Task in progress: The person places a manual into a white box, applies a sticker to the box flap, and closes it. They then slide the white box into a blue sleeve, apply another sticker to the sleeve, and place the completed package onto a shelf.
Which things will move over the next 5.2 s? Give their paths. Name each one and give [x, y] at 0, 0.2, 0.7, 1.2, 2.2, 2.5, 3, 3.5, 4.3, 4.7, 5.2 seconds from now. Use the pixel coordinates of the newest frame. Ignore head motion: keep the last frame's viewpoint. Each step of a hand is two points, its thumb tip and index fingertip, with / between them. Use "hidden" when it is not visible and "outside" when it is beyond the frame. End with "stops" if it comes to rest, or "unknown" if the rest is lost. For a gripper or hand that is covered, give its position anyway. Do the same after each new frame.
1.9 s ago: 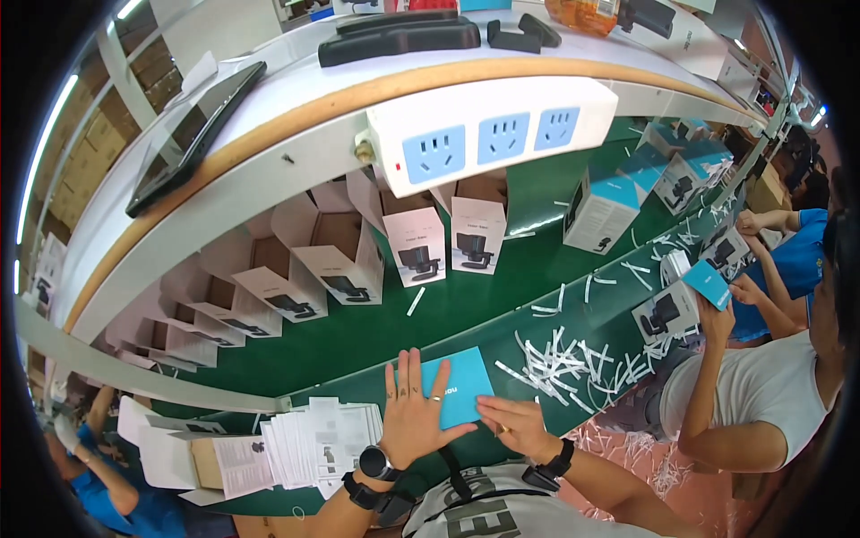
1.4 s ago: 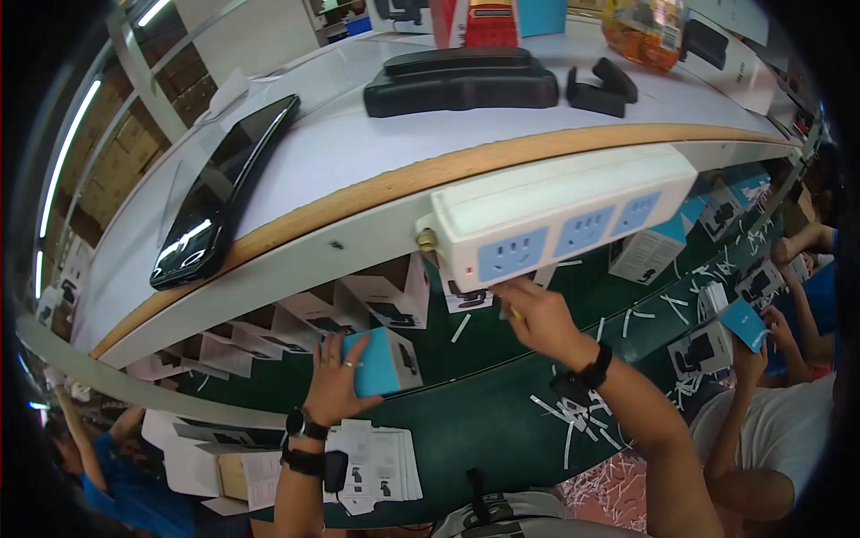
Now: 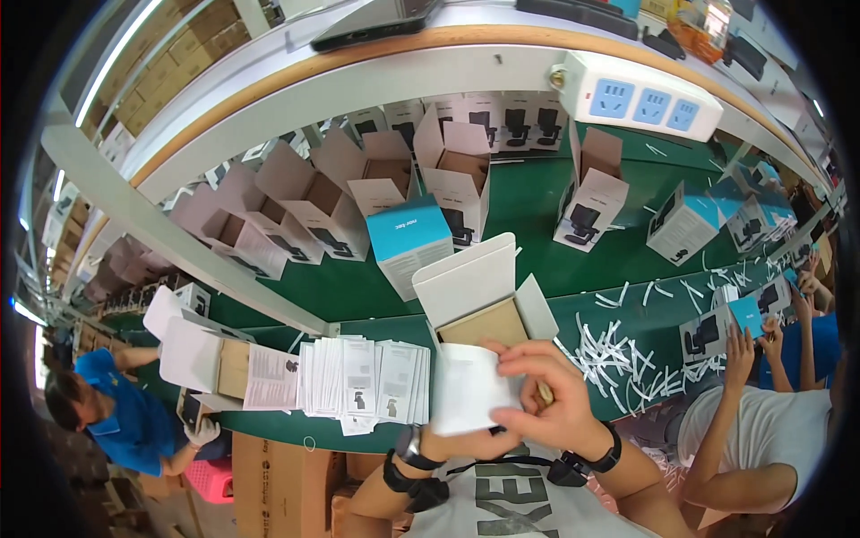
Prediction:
white product box with blue lid: [486, 323] [486, 323] [486, 323] [486, 327] [484, 331] [484, 333] [485, 334] [486, 337] [491, 329] [495, 347] [489, 354]
folded white paper manual: [473, 389] [458, 347] hidden hidden hidden hidden hidden hidden hidden hidden hidden
small yellow utility knife: [544, 391] [533, 388] [592, 361] [547, 341] [535, 348] [534, 315] [543, 321] [511, 325] [453, 332] [599, 330] [541, 353]
left hand: [512, 419]/[502, 360] [490, 398]/[452, 319] [465, 395]/[401, 324] [499, 383]/[497, 344] unknown
right hand: [500, 409]/[500, 375] [501, 395]/[498, 374] [572, 361]/[569, 348] [531, 349]/[534, 331] [525, 349]/[531, 340] [514, 322]/[527, 319] [528, 331]/[536, 333] [557, 370]/[559, 359] [455, 343]/[456, 333] [584, 325]/[576, 303] [512, 379]/[499, 363]

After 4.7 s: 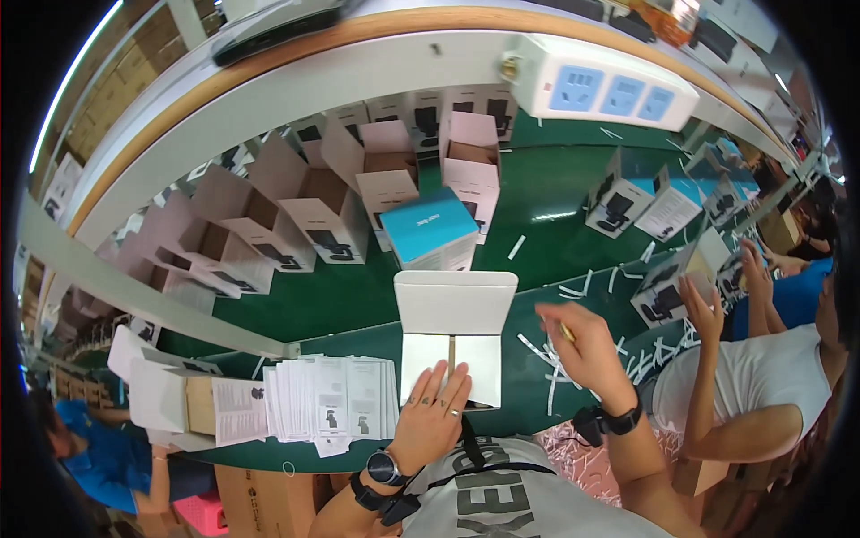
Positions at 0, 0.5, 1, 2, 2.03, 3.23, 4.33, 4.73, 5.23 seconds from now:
white product box with blue lid: [431, 233] [431, 233] [431, 233] [431, 233] [431, 233] [431, 233] [595, 225] [640, 203] [645, 200]
white product box with blue lid: [451, 366] [440, 383] [434, 394] [461, 364] [461, 363] [475, 314] [560, 220] [577, 216] [598, 211]
small yellow utility knife: [567, 334] [505, 364] [433, 394] [520, 397] [520, 399] [524, 388] hidden hidden hidden
left hand: [458, 418]/[473, 380] [443, 415]/[441, 392] [442, 421]/[441, 400] [441, 416]/[428, 382] [440, 416]/[428, 382] [447, 361]/[421, 292] [560, 259]/[540, 215] [615, 222]/[598, 188] [432, 198]/[430, 189]
right hand: [550, 330]/[540, 307] [475, 395]/[459, 379] [426, 418]/[422, 403] [500, 392]/[503, 369] [501, 394]/[501, 371] [505, 384]/[501, 371] [596, 224]/[601, 223] [646, 225]/[647, 233] [549, 366]/[544, 366]

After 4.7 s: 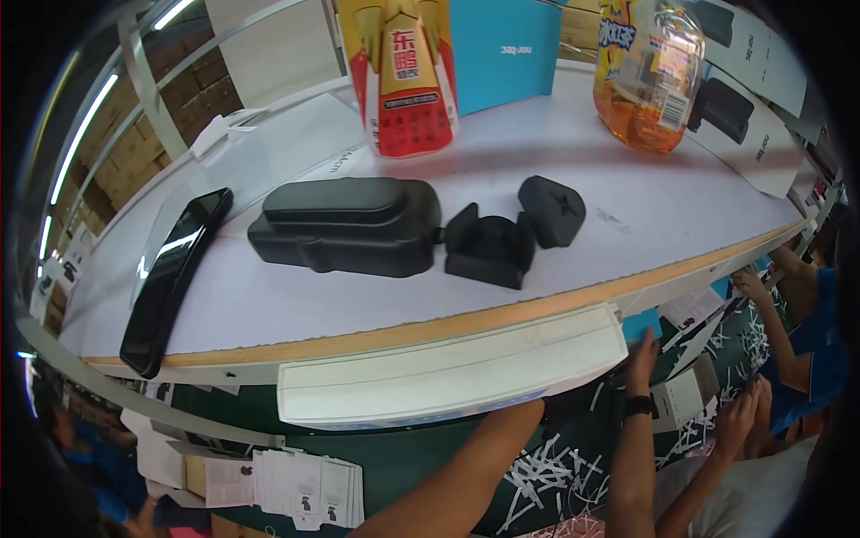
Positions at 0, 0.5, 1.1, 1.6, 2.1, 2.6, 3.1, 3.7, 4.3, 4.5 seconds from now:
white product box with blue lid: [641, 328] [634, 348] [634, 348] [634, 348] [634, 348] [634, 348] [634, 348] hidden hidden hidden
white product box with blue lid: [543, 379] [567, 374] [567, 374] [567, 374] [567, 374] [567, 374] [567, 374] [567, 374] [567, 374] hidden
white product box with blue lid: hidden hidden [461, 486] [417, 494] stops
folded white paper manual: hidden hidden [315, 486] [318, 475] [311, 525] hidden hidden hidden hidden hidden
small yellow utility knife: hidden hidden hidden hidden [495, 532] [500, 523] [467, 499] [474, 489] [471, 493] [477, 532]
left hand: [609, 351]/[596, 312] [419, 324]/[418, 313] [316, 489]/[306, 475] [325, 481]/[313, 481] [296, 536]/[288, 507] [356, 528]/[337, 507] [427, 533]/[415, 496] [432, 535]/[420, 499] stops
right hand: [653, 338]/[656, 342] [524, 485]/[520, 484] [483, 491]/[500, 469] [493, 523]/[501, 505] [483, 534]/[485, 525] [484, 524]/[490, 512] [453, 498]/[457, 487] [464, 487]/[471, 482] [456, 491]/[466, 485] [466, 531]/[473, 520]

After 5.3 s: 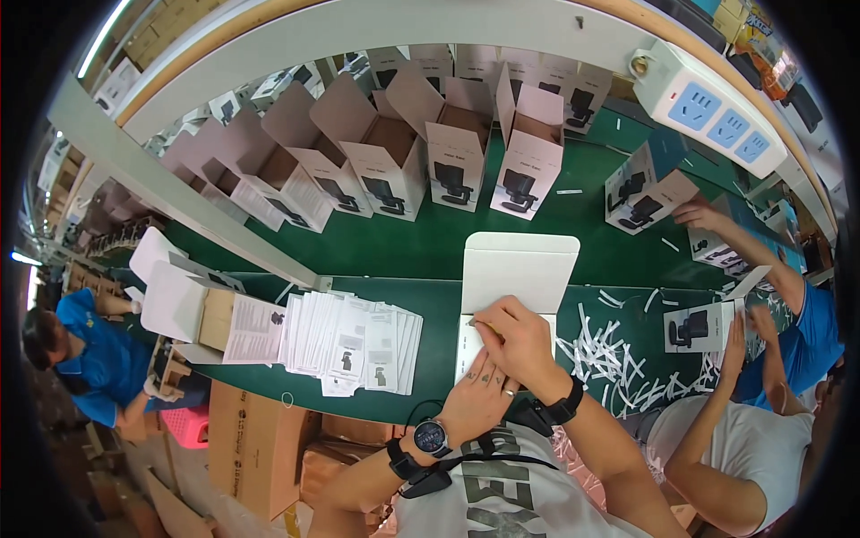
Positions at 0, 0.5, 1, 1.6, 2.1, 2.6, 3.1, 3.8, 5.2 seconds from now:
white product box with blue lid: [508, 343] [494, 341] [480, 357] [486, 353] [471, 349] [473, 337] [468, 334] [466, 331] [390, 212]
white product box with blue lid: [457, 156] [457, 156] [457, 156] [457, 156] [457, 156] [457, 156] [457, 156] [457, 156] [503, 236]
small yellow utility knife: [489, 327] [525, 332] [494, 337] [453, 342] [634, 344] [530, 403] hidden hidden hidden
left hand: [508, 394]/[516, 366] [491, 388]/[509, 361] [481, 396]/[494, 363] [469, 394]/[471, 365] [458, 385]/[446, 329] [450, 384]/[444, 340] [486, 387]/[504, 338] [496, 384]/[511, 305] [461, 265]/[463, 259]
right hand: [479, 331]/[480, 323] [507, 341]/[511, 326] [546, 387]/[529, 370] [436, 357]/[440, 344] [583, 351]/[597, 331] [510, 391]/[526, 367] [501, 388]/[508, 370] [508, 392]/[505, 376] [554, 382]/[561, 365]

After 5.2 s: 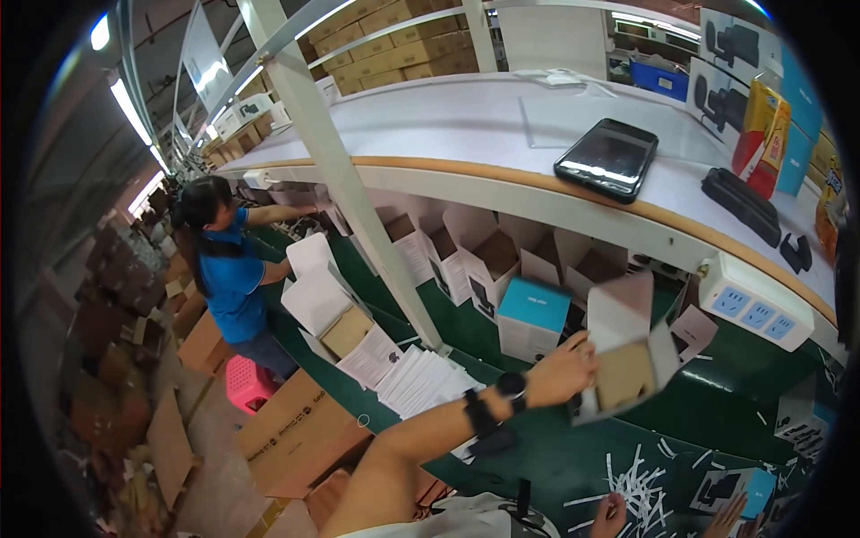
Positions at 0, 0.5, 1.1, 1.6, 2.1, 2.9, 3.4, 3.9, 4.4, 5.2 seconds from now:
white product box with blue lid: [623, 374] [578, 439] [576, 430] [576, 430] [569, 439] [570, 437] [569, 440] [569, 440] [568, 441] [560, 442]
folded white paper manual: hidden [451, 395] [441, 393] [531, 424] hidden hidden hidden hidden hidden hidden
small yellow utility knife: hidden hidden hidden hidden [627, 481] [619, 445] [611, 450] [619, 469] [616, 519] [584, 467]
left hand: [586, 385]/[589, 381] [486, 412]/[488, 387] [442, 385]/[440, 378] [535, 444]/[538, 392] [530, 455]/[526, 410] [549, 477]/[580, 445] [549, 480]/[580, 449] [549, 481]/[582, 449] [549, 481]/[579, 455] [523, 486]/[544, 473]
right hand: [602, 501]/[614, 491] [601, 479]/[614, 463] [581, 501]/[600, 489] [569, 503]/[587, 488] [606, 475]/[610, 465] [613, 438]/[620, 437] [604, 443]/[612, 443] [597, 463]/[613, 456] [607, 519]/[614, 511] [545, 423]/[551, 416]

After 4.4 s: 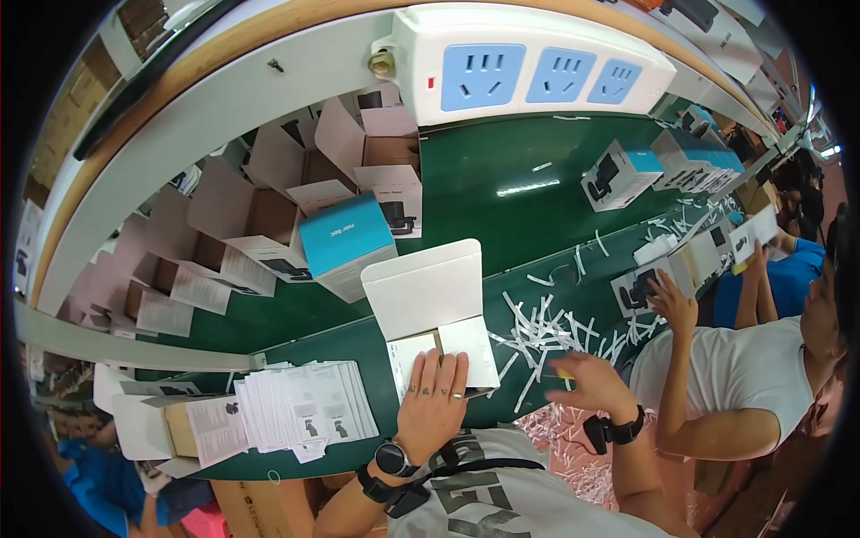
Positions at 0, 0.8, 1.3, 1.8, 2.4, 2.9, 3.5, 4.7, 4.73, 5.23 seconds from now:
white product box with blue lid: [442, 359] [435, 367] [423, 363] [420, 367] [410, 377] [401, 375] [392, 364] [375, 371] [375, 373] [368, 376]
small yellow utility knife: [564, 378] [483, 368] [422, 358] [494, 343] [436, 374] [383, 400] [467, 406] [438, 435] [438, 436] hidden
left hand: [464, 403]/[467, 362] [447, 424]/[453, 398] [434, 417]/[441, 384] [435, 417]/[446, 383] [410, 413]/[406, 392] [410, 417]/[408, 395] [391, 407]/[365, 371] [390, 420]/[406, 374] [390, 420]/[406, 375] [397, 419]/[390, 360]
right hand: [555, 385]/[554, 374] [401, 363]/[400, 353] [424, 363]/[426, 344] [501, 318]/[482, 302] [369, 398]/[365, 391] [388, 412]/[382, 402] [442, 406]/[438, 370] [420, 419]/[411, 402] stops

